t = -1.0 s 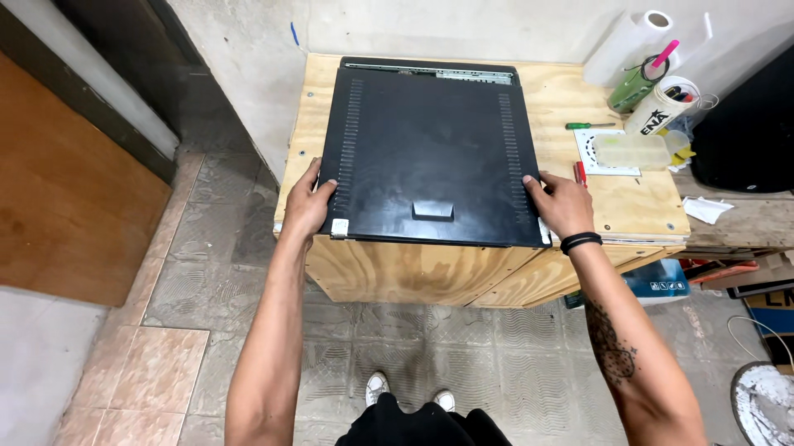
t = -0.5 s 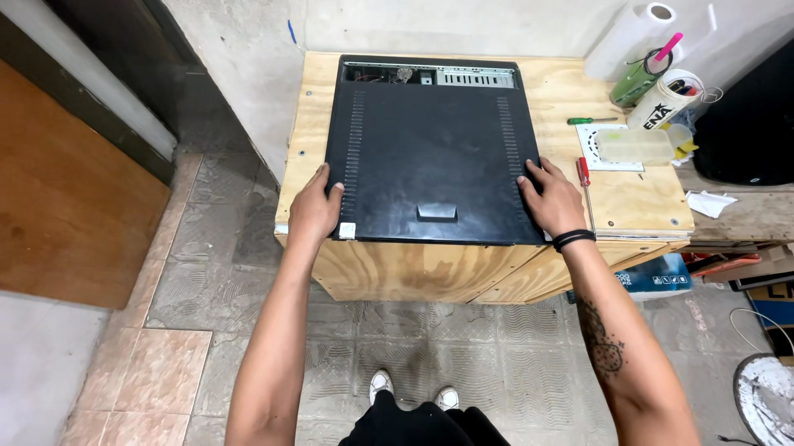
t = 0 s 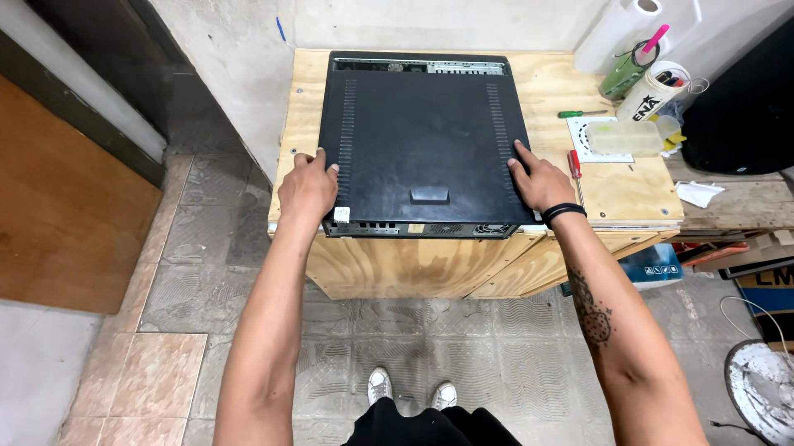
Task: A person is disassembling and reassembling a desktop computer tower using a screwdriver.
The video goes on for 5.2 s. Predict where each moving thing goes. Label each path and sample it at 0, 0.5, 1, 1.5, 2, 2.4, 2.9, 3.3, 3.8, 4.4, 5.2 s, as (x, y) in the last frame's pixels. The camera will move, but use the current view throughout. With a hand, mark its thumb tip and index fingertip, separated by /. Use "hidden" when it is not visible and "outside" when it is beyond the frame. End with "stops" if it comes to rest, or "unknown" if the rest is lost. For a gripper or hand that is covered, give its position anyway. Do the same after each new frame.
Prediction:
left hand: (332, 166)/(320, 153) (335, 157)/(321, 143) (342, 150)/(319, 139) (396, 103)/(374, 89) (494, 67)/(469, 81) (484, 69)/(470, 76) (349, 52)/(355, 69) (337, 60)/(357, 67) (353, 99)/(344, 82) (348, 195)/(325, 165) (341, 188)/(314, 169)
right hand: (511, 159)/(516, 143) (513, 156)/(523, 138) (519, 172)/(531, 166) (514, 210)/(547, 184) (510, 235)/(536, 206) (510, 242)/(533, 217) (418, 242)/(425, 202) (343, 226)/(350, 189) (343, 223)/(357, 187) (531, 199)/(553, 180) (518, 194)/(542, 166)

